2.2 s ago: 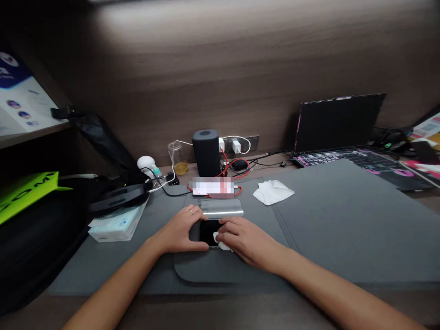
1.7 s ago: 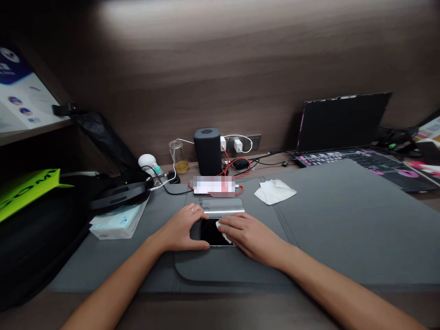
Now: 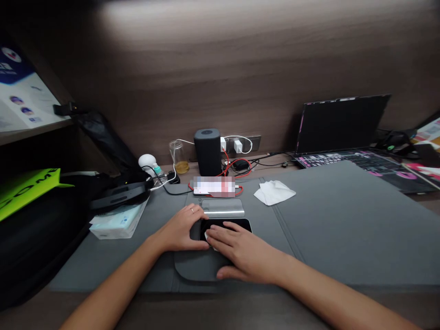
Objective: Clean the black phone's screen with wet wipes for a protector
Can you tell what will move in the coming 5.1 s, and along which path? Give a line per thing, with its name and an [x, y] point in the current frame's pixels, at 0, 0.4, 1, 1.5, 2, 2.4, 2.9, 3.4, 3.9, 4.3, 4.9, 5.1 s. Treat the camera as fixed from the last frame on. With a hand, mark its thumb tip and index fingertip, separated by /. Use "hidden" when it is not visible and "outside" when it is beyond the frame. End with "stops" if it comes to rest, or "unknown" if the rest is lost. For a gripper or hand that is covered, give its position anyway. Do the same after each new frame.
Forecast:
small folded white wet wipe: [207, 236] [208, 233] [205, 226] [200, 240] [199, 229] [225, 222] [243, 218] [246, 235] [229, 233] [217, 238] [224, 220] [215, 229]
right hand: [218, 273]/[206, 237] [216, 273]/[206, 235] [208, 272]/[200, 233] [209, 275]/[200, 244] [205, 269]/[198, 235] [230, 245]/[222, 226] [249, 225]/[247, 232] [247, 239]/[248, 249] [235, 240]/[229, 245] [231, 248]/[217, 248] [230, 234]/[219, 232] [222, 248]/[215, 242]

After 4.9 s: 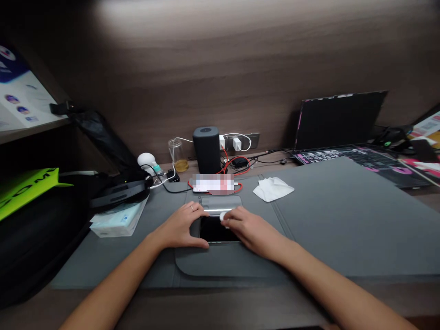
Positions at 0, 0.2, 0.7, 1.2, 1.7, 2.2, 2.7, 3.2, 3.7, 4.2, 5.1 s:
small folded white wet wipe: [223, 217] [215, 226] [207, 228] [219, 215] [204, 232] [198, 230] [210, 218] [199, 224] [201, 222] [208, 226] [206, 231]
left hand: [209, 249]/[212, 218] [209, 249]/[212, 218] [209, 248]/[211, 218] [209, 249]/[212, 218] [208, 244]/[211, 218] [204, 240]/[210, 219] [210, 249]/[212, 218] stops
right hand: [229, 230]/[219, 229] [222, 244]/[215, 238] [216, 267]/[208, 240] [219, 249]/[212, 226] [213, 279]/[198, 243] [210, 283]/[195, 239] [211, 260]/[205, 224] [206, 272]/[197, 228] [206, 272]/[198, 228] [212, 252]/[205, 230] [209, 263]/[206, 242]

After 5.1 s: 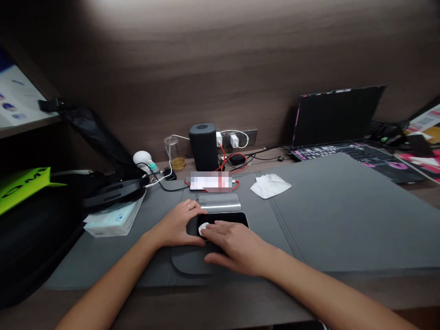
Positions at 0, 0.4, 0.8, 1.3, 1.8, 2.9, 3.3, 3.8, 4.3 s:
small folded white wet wipe: [203, 229] [207, 229] [216, 220] [223, 222] [230, 231] [235, 217] [239, 223] [239, 214] [240, 216]
right hand: [205, 261]/[202, 240] [214, 247]/[206, 241] [228, 234]/[211, 228] [230, 230]/[217, 230] [232, 231]/[220, 231] [237, 221]/[224, 216] [241, 228]/[225, 219] [239, 218]/[230, 213] [242, 220]/[232, 212]

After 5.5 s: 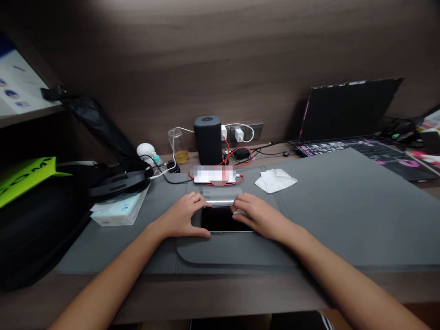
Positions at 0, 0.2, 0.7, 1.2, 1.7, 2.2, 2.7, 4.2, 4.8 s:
small folded white wet wipe: [235, 211] [226, 215] [227, 216] [227, 216] [226, 213] [224, 210] hidden [240, 224] [245, 215]
right hand: [233, 215]/[233, 217] [230, 222]/[229, 222] [231, 217]/[228, 216] [228, 220]/[224, 216] [228, 216]/[222, 215] [228, 217]/[224, 216] [228, 214]/[224, 216] [241, 226]/[241, 232] [239, 215]/[238, 220]

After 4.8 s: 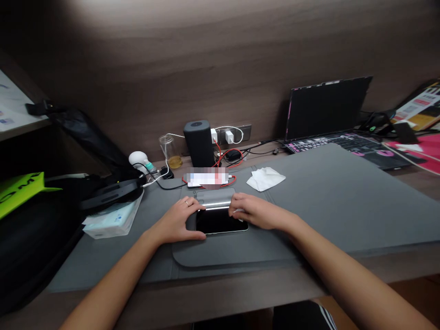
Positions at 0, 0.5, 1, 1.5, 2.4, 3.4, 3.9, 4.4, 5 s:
small folded white wet wipe: [238, 214] [229, 214] [221, 214] [221, 222] [207, 226] [205, 227] hidden hidden hidden
left hand: [206, 238]/[207, 211] [206, 238]/[207, 211] [206, 238]/[207, 211] [206, 238]/[207, 211] [206, 237]/[207, 211] [206, 239]/[208, 209] [207, 239]/[208, 210] [206, 238]/[208, 210] [199, 205]/[196, 196]
right hand: [232, 215]/[232, 220] [228, 210]/[227, 215] [224, 220]/[217, 218] [228, 224]/[217, 226] [215, 232]/[206, 231] [217, 234]/[202, 238] [245, 192]/[237, 191] [244, 195]/[235, 195] [234, 199]/[227, 185]

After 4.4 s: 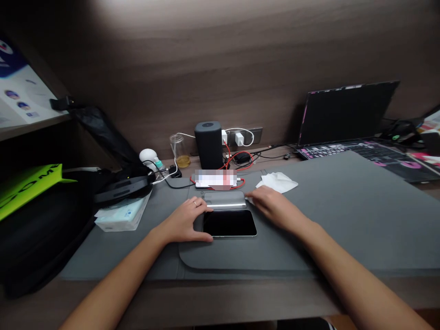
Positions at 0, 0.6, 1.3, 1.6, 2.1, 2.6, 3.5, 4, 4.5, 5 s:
clear glass screen protector: [225, 200] [225, 201] [224, 201] [224, 201] [225, 202] [224, 203] [226, 210] [226, 221] [228, 225] [228, 225]
left hand: [213, 241]/[215, 212] [207, 207]/[204, 197] [210, 214]/[209, 195] [211, 215]/[208, 194] [214, 222]/[211, 195] [216, 228]/[213, 195] [210, 218]/[216, 207] [214, 234]/[220, 216] stops
right hand: [253, 200]/[243, 199] [242, 203]/[236, 189] [240, 204]/[233, 188] [240, 204]/[234, 187] [235, 204]/[232, 191] [235, 199]/[240, 196] [236, 220]/[235, 220] [240, 238]/[237, 223] [244, 239]/[234, 217] [244, 234]/[234, 216]

